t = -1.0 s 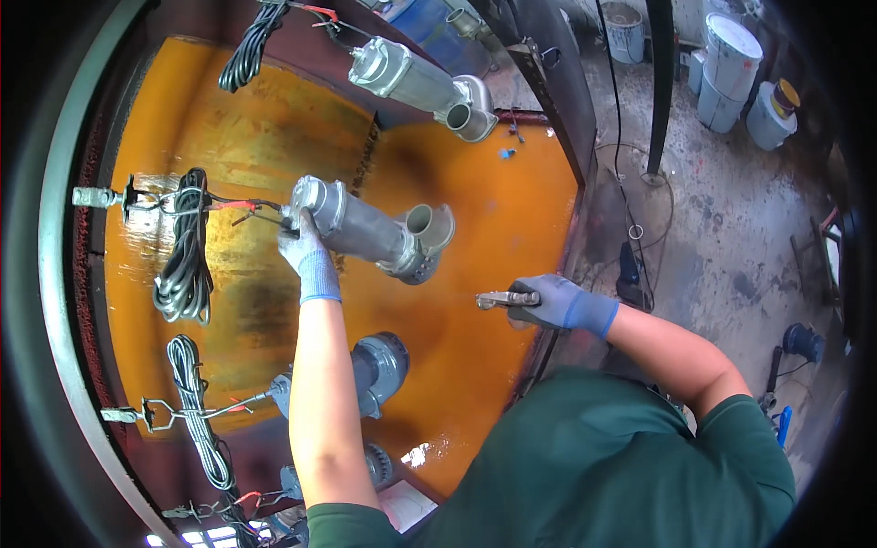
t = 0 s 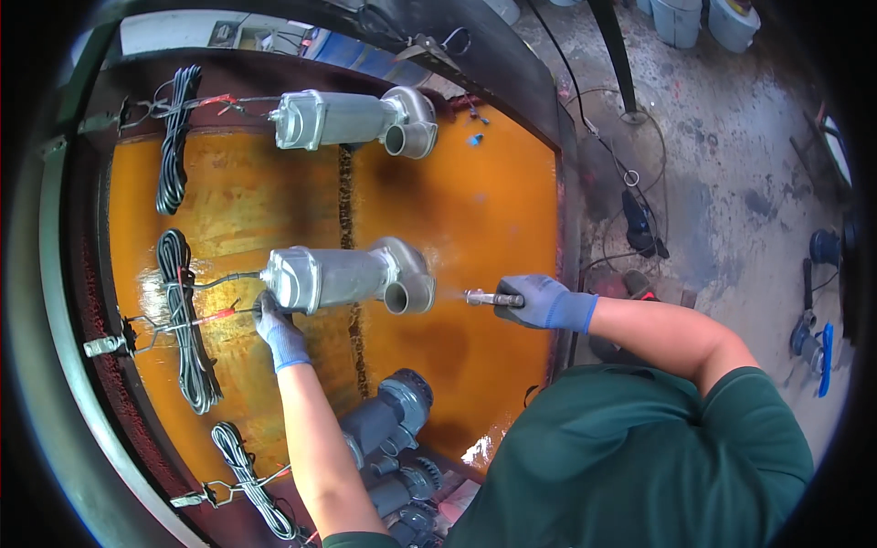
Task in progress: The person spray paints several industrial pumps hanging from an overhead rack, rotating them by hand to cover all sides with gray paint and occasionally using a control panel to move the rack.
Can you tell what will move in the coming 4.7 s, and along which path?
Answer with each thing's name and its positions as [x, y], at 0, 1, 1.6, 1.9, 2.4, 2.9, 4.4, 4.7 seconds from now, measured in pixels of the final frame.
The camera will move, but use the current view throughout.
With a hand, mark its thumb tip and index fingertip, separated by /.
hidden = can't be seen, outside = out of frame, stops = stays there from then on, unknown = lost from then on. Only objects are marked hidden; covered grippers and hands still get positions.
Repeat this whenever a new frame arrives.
silver submersible pump with coiled cable: [348, 278] [350, 297] [344, 298] [346, 295] [353, 300] [337, 310] [345, 301] [339, 304]
metal paint spray gun: [495, 299] [483, 276] [492, 277] [500, 261] [520, 267] [548, 298] [549, 247] [530, 233]
left hand: [266, 288]/[267, 285] [300, 338]/[285, 329] [279, 339]/[279, 335] [264, 320]/[274, 321] [262, 324]/[272, 319] [299, 312]/[284, 298] [306, 298]/[292, 287] [299, 303]/[286, 284]
right hand: [502, 309]/[510, 299] [492, 286]/[499, 274] [501, 284]/[510, 273] [505, 274]/[513, 262] [523, 281]/[527, 274] [552, 304]/[554, 305] [548, 256]/[551, 247] [531, 249]/[534, 241]

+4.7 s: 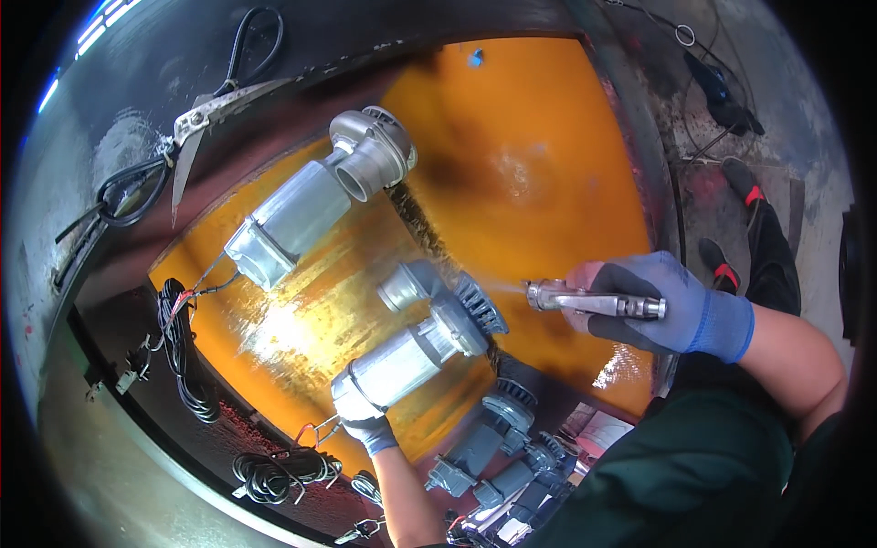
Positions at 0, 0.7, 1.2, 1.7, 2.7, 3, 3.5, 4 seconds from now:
silver submersible pump with coiled cable: [414, 355] [410, 353] [411, 360] [412, 350] [426, 364] [427, 366] [429, 357] [434, 361]
metal paint spray gun: [593, 301] [579, 332] [594, 329] [599, 367] [578, 364] [574, 365] [563, 394] [557, 358]
left hand: [374, 375]/[354, 363] [333, 412]/[348, 392] [360, 398]/[358, 384] [355, 402]/[350, 381] [361, 424]/[363, 408] [368, 431]/[367, 418] [357, 433]/[367, 416] [361, 399]/[362, 381]
right hand: [595, 340]/[601, 312] [580, 357]/[590, 331] [596, 355]/[609, 335] [604, 376]/[612, 355] [581, 378]/[593, 352] [582, 373]/[595, 349] [571, 395]/[581, 370] [559, 377]/[572, 349]

